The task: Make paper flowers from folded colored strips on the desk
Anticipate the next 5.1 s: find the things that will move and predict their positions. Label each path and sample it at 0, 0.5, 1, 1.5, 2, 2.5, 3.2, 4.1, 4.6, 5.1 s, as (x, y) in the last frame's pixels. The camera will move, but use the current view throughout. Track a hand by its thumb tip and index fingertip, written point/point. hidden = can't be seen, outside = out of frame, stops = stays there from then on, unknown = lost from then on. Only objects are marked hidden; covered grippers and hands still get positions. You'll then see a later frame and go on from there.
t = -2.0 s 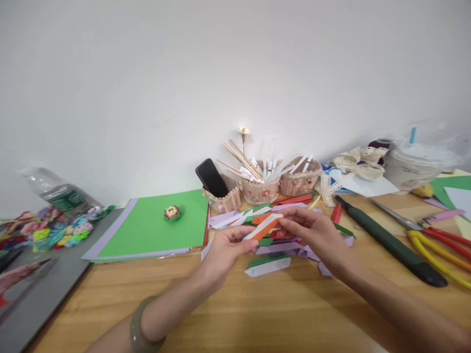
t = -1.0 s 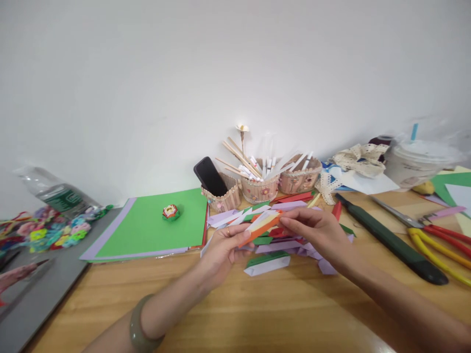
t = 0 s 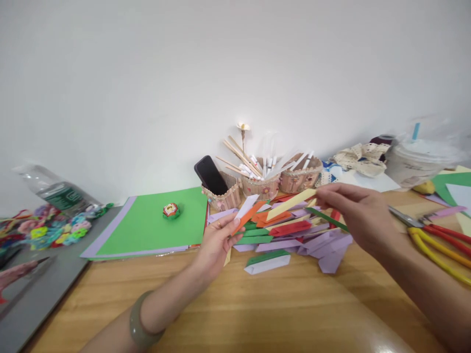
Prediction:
stack of orange and lavender folded strips: (247, 212) (254, 220) (251, 216) (260, 227) (266, 230) (263, 231) (265, 247) (296, 320) stops
pale yellow folded paper strip: (291, 204) (268, 219) (262, 224) (264, 230) (269, 231) (266, 232) (270, 249) (297, 284) (317, 312) (317, 312)
pale lavender folded paper strip: hidden hidden hidden (212, 241) (212, 241) (212, 241) (212, 241) (209, 244) (212, 226) (233, 232)
left hand: (244, 220)/(241, 214) (250, 226)/(249, 221) (246, 222)/(245, 218) (257, 234)/(257, 230) (264, 244)/(269, 233) (265, 242)/(268, 231) (270, 251)/(261, 241) (217, 236)/(215, 238) (215, 223)/(213, 225) (244, 235)/(249, 232)
right hand: (315, 189)/(313, 196) (280, 211)/(279, 217) (281, 210)/(282, 218) (277, 213)/(277, 216) (270, 224)/(268, 208) (254, 259)/(271, 199) (265, 265)/(256, 217) outside/(272, 295) (297, 303)/(271, 265) (250, 235)/(234, 226)

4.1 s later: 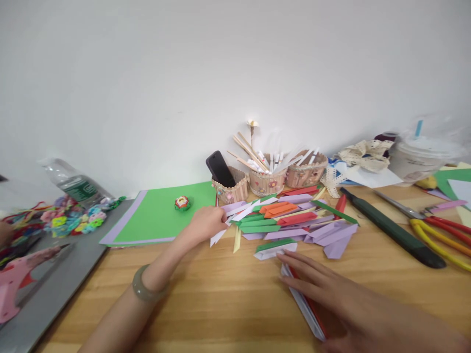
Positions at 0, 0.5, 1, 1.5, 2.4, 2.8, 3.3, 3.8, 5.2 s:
pale yellow folded paper strip: (305, 268) (325, 292) stops
pale lavender folded paper strip: (220, 233) (224, 216) (248, 218) (257, 210) (258, 226) (259, 221) (261, 222) (255, 219) (249, 210)
orange folded paper strip: (279, 209) (279, 209) (279, 209) (279, 209) (275, 209) (264, 204) (256, 211) (254, 214) (251, 208)
left hand: (227, 226)/(225, 228) (227, 214)/(224, 216) (257, 221)/(262, 219) (249, 212)/(251, 208) (253, 216)/(261, 215) (256, 217)/(256, 216) (259, 218)/(257, 211) (260, 217)/(256, 212) (251, 206)/(248, 212)
right hand: (327, 338)/(282, 277) (307, 282)/(282, 249) (262, 221)/(247, 214) (273, 221)/(264, 220) (287, 206)/(284, 209) (277, 205)/(278, 208) (267, 219)/(268, 223) (262, 225)/(267, 228) (260, 224)/(262, 242)

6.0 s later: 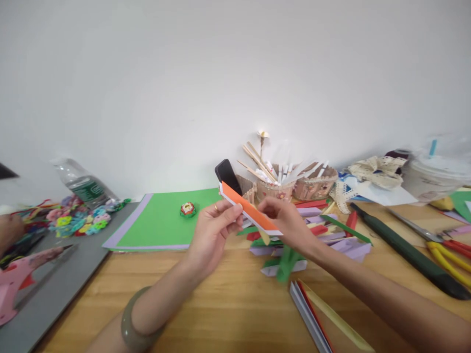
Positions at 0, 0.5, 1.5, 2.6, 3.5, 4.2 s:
pale lavender folded paper strip: (246, 215) (258, 224) (255, 223) (248, 215) (246, 213) (245, 210)
orange folded paper strip: (249, 208) (252, 212) (257, 221) hidden hidden hidden
pale yellow folded paper strip: (262, 232) (257, 209) (260, 221) hidden hidden hidden
left hand: (242, 206)/(239, 216) (261, 218)/(255, 225) (259, 219)/(245, 202) (240, 205)/(243, 196) (241, 205)/(239, 194) (246, 209)/(241, 195)
right hand: (253, 213)/(256, 220) (262, 214)/(264, 217) (255, 217)/(252, 212) (254, 219)/(260, 237) (253, 222)/(243, 228) (255, 219)/(244, 223)

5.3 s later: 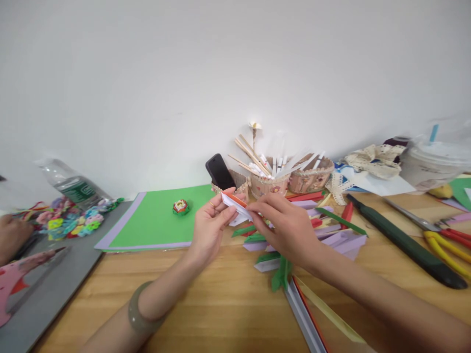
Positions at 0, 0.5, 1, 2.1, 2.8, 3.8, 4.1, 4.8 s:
pale lavender folded paper strip: (237, 209) (241, 211) (243, 212) (240, 210) (249, 221) (248, 219) (244, 215) (256, 190)
orange folded paper strip: (237, 200) (242, 204) (242, 202) (237, 218) (249, 207) (242, 207) (246, 201) (257, 188)
pale yellow folded paper strip: hidden hidden hidden (258, 232) (253, 231) (252, 229) (252, 227) (250, 216)
left hand: (238, 205)/(234, 189) (241, 207)/(238, 192) (241, 208)/(237, 192) (242, 213)/(245, 212) (242, 209)/(244, 206) (241, 207)/(236, 203) (239, 206)/(233, 203) (235, 204)/(229, 200)
right hand: (253, 211)/(247, 212) (251, 209)/(252, 207) (251, 209)/(247, 207) (250, 217)/(252, 219) (258, 208)/(248, 204) (249, 214)/(238, 207) (248, 214)/(237, 210) (262, 196)/(251, 194)

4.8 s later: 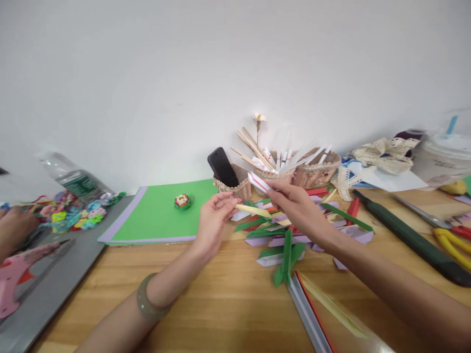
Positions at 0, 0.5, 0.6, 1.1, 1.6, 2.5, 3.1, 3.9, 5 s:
pale lavender folded paper strip: (260, 184) (247, 199) (248, 200) (248, 202) (251, 213) (257, 206) (251, 211) (244, 210) (247, 216)
orange folded paper strip: (261, 182) (249, 204) (249, 205) (250, 207) (252, 220) (252, 208) (250, 209) (246, 210) (250, 216)
pale yellow folded paper strip: (253, 211) (248, 210) (248, 210) (253, 211) (252, 223) (246, 212) (249, 213) (241, 208) (244, 215)
left hand: (238, 198)/(232, 194) (238, 198)/(231, 193) (237, 198)/(231, 193) (235, 196)/(232, 191) (237, 198)/(235, 194) (247, 205)/(246, 201) (253, 211)/(252, 201) (243, 200)/(244, 198) (250, 206)/(253, 203)
right hand: (266, 191)/(255, 188) (258, 205)/(247, 200) (260, 206)/(250, 202) (261, 202)/(252, 204) (254, 209)/(246, 212) (258, 205)/(247, 199) (254, 209)/(252, 210) (243, 239)/(236, 195) (246, 253)/(234, 191)

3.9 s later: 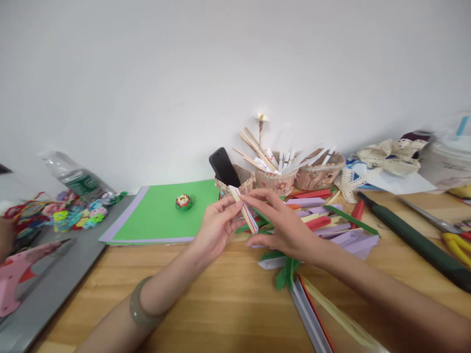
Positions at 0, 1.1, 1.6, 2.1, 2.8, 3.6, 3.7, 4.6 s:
stack of orange and lavender folded strips: (311, 315) (311, 315) (311, 315) (311, 315) (312, 326) (304, 329) (304, 330) (315, 351)
pale lavender folded paper strip: (246, 212) (249, 218) (241, 213) (325, 245) (392, 319) stops
orange folded paper strip: (249, 212) (252, 218) (243, 215) (326, 242) (397, 315) stops
pale yellow folded paper strip: (243, 210) (246, 217) (244, 211) (329, 240) (405, 314) stops
left hand: (245, 202)/(246, 200) (253, 208)/(256, 205) (245, 203)/(245, 201) (285, 251)/(285, 232) (297, 294)/(303, 296) (284, 318)/(282, 311) (285, 318)/(280, 311) (313, 326)/(322, 324)
right hand: (245, 242)/(238, 197) (247, 256)/(236, 192) (258, 206)/(251, 206) (344, 265)/(336, 271) outside/(341, 344) (327, 335)/(327, 342) (333, 333)/(330, 339) outside

